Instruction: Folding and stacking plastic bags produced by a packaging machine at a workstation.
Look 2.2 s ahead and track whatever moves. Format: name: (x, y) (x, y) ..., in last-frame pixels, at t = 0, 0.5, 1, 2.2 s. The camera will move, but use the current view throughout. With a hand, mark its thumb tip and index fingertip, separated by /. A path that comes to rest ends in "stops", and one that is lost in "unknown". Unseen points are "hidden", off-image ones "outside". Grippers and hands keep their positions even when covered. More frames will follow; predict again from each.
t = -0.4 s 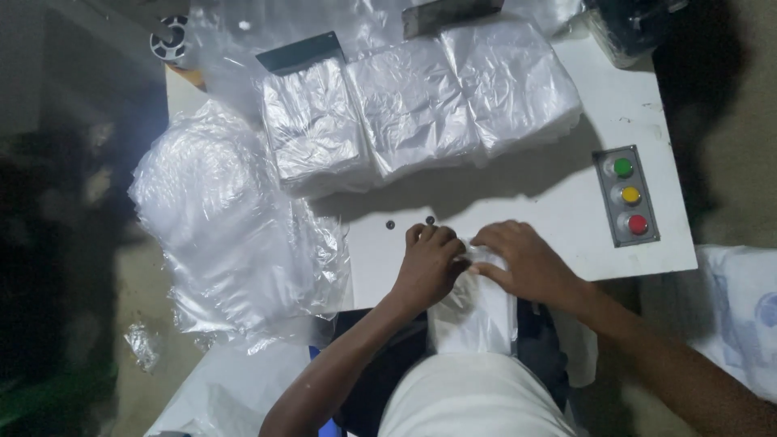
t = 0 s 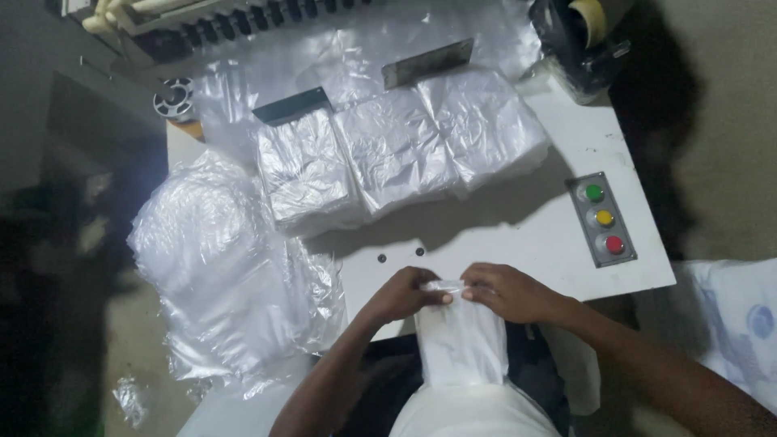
folded packet of clear plastic bags: (461, 334) (381, 272) (402, 261) (432, 276)
left hand: (452, 295)/(447, 286) (389, 299)/(383, 283) (422, 287)/(417, 273) (394, 335)/(372, 290)
right hand: (461, 289)/(467, 291) (641, 25)/(621, 39) (618, 72)/(618, 81) (452, 280)/(437, 265)

